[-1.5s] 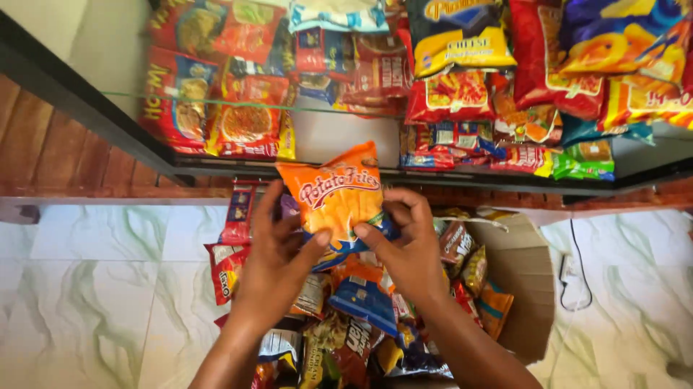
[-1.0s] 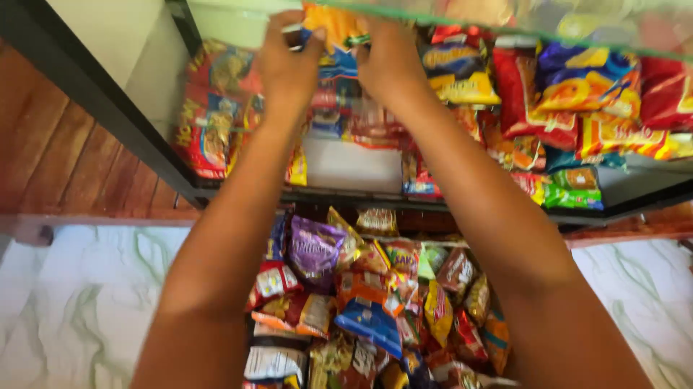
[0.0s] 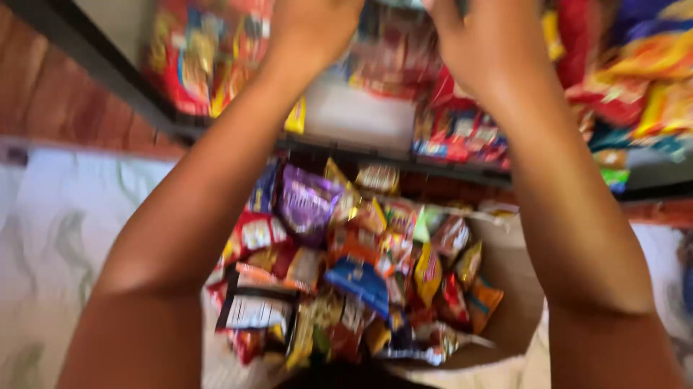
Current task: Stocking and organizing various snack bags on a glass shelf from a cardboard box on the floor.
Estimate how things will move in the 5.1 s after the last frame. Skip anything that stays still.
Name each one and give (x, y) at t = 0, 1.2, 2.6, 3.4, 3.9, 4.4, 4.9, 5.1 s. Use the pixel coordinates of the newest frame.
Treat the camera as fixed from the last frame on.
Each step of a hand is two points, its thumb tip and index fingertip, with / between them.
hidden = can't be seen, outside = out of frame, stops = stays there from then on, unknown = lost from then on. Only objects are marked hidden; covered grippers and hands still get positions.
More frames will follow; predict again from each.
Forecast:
purple Pillows snack bag: (309, 202) (311, 216) outside outside hidden hidden hidden hidden
red and blue Ho-Mi noodle pack: (263, 189) (263, 189) (263, 189) (263, 189) (263, 189) (246, 178) (281, 202) (297, 177)

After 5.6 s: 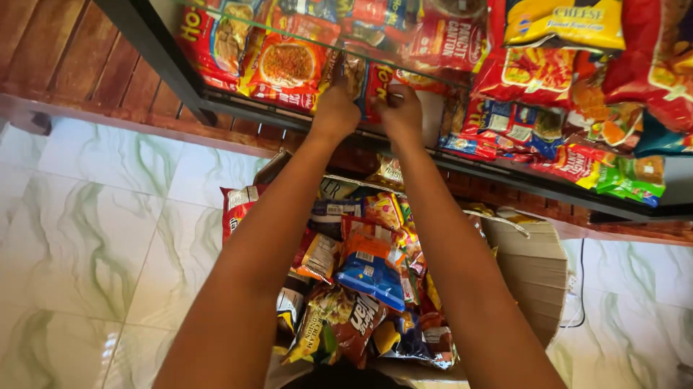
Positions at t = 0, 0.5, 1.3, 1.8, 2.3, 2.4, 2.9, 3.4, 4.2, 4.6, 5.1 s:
red and blue Ho-Mi noodle pack: (366, 89) (376, 127) stops
red Okeji snack bag: (240, 207) (240, 207) (336, 191) outside outside outside hidden hidden hidden hidden hidden
orange and blue Potato Fries bag: (370, 267) (370, 267) (370, 267) (370, 267) (370, 267) (370, 267) (370, 267) (388, 285) (418, 251) (399, 260) (419, 201)
left hand: (346, 97)/(348, 81) (322, 158)/(322, 139) (310, 222)/(299, 166) (325, 65)/(301, 28) outside outside (344, 17)/outside (369, 325)/(378, 274) (404, 264)/(374, 223) (375, 228)/(371, 216) (377, 203)/(349, 170)
right hand: (373, 99)/(386, 89) (348, 141)/(358, 128) (348, 182)/(345, 160) (376, 83)/(396, 38) outside outside (412, 28)/outside (400, 323)/(393, 277) (452, 272)/(447, 246) (428, 280)/(430, 254) (464, 246)/(468, 218)

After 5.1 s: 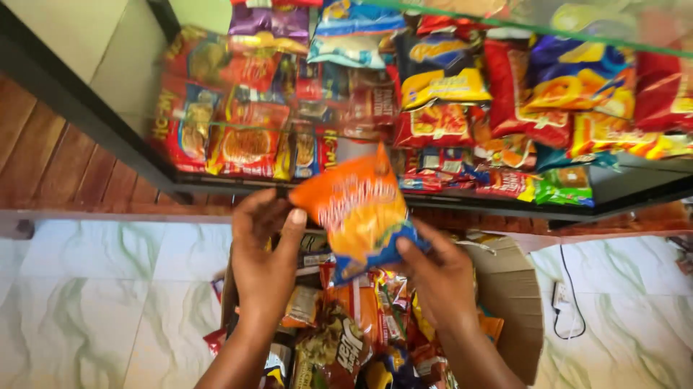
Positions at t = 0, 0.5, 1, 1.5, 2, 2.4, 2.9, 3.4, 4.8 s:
orange and blue Potato Fries bag: (355, 214) outside outside outside hidden hidden hidden hidden hidden
blue instant noodle pack: (314, 260) (314, 260) (314, 260) (314, 260) (314, 260) (299, 262) (320, 243) (319, 239) hidden
left hand: (306, 216)/(279, 194) (337, 40)/(321, 11) outside outside unknown
right hand: (399, 246)/(402, 222) (394, 59)/(418, 9) (372, 14)/outside (375, 43)/outside (363, 175)/(366, 122) (319, 270)/(311, 253) (311, 265)/(318, 242) (335, 238)/(338, 224) (353, 299)/(362, 269)

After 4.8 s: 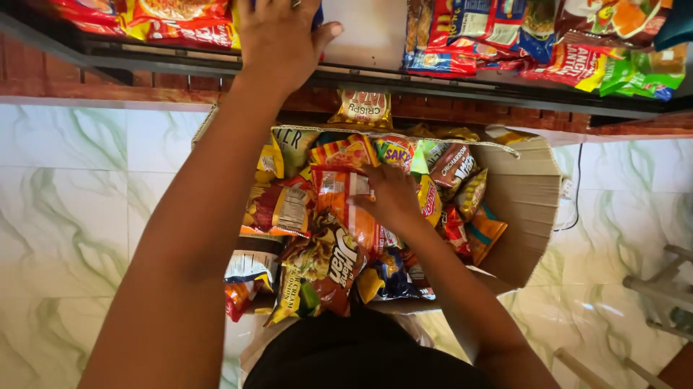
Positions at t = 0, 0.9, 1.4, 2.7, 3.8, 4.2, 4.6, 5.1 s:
red and yellow Pancit Canton pack: (346, 200) (387, 163) (391, 178) (372, 28) (370, 43) stops
brown Mang Juan snack bag: (326, 259) (326, 259) (326, 259) (326, 259) (363, 232) (170, 182) outside outside
right hand: (352, 201)/(363, 167) (413, 194)/(423, 190) (437, 182)/(448, 158) (395, 90)/(375, 54) (393, 236)/(397, 188) (274, 191)/(201, 121) outside outside

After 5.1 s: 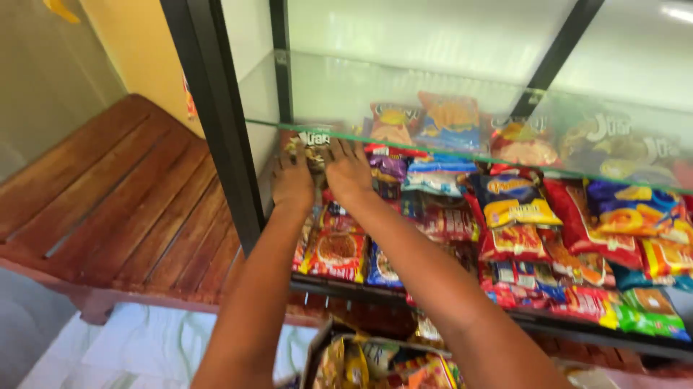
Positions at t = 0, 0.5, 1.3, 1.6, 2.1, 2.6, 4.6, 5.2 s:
orange and red Vcut chips bag: hidden hidden (353, 386) (366, 353) (366, 371) (321, 195) hidden hidden
left hand: (307, 173)/(296, 144) (307, 174)/(304, 143) outside/(332, 377) (352, 368)/(332, 332) (346, 385)/(332, 326) (296, 203)/(286, 196) (303, 279)/(305, 266) outside
right hand: (330, 166)/(326, 151) (334, 171)/(333, 157) outside/(355, 362) (381, 378)/(381, 347) outside/(380, 351) (343, 239)/(346, 200) (328, 274)/(332, 265) outside

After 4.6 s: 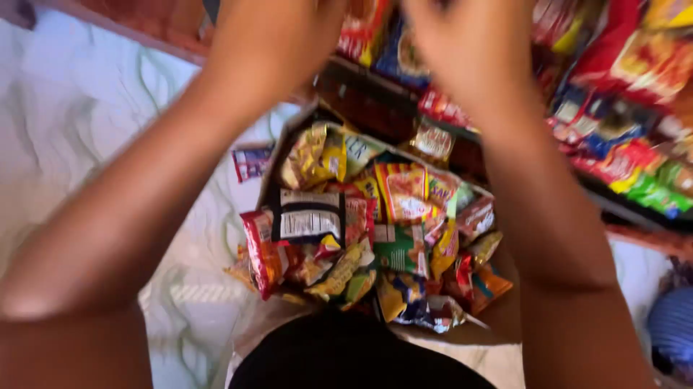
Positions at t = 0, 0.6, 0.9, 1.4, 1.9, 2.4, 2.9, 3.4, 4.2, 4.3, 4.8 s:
black and yellow Piattos bag: (310, 217) (331, 209) (382, 185) outside outside outside outside hidden hidden hidden hidden
red Pancit Canton noodle pack: (263, 251) (263, 251) (263, 251) (263, 251) (263, 251) (263, 251) (263, 251) (263, 251) (397, 218) (431, 206) (463, 136)
left hand: (344, 37)/(349, 17) (300, 229)/(292, 186) (345, 205)/(325, 155) (354, 48)/outside outside outside outside (309, 147)/(287, 131) (379, 224)/(361, 191) (410, 210)/(393, 177) (459, 124)/(448, 101)
right hand: (387, 39)/(398, 24) (342, 229)/(334, 189) (401, 197)/(392, 168) (414, 61)/(445, 39) outside outside outside (360, 194)/(358, 175) (412, 232)/(439, 195) (436, 216)/(464, 183) (483, 136)/(488, 114)

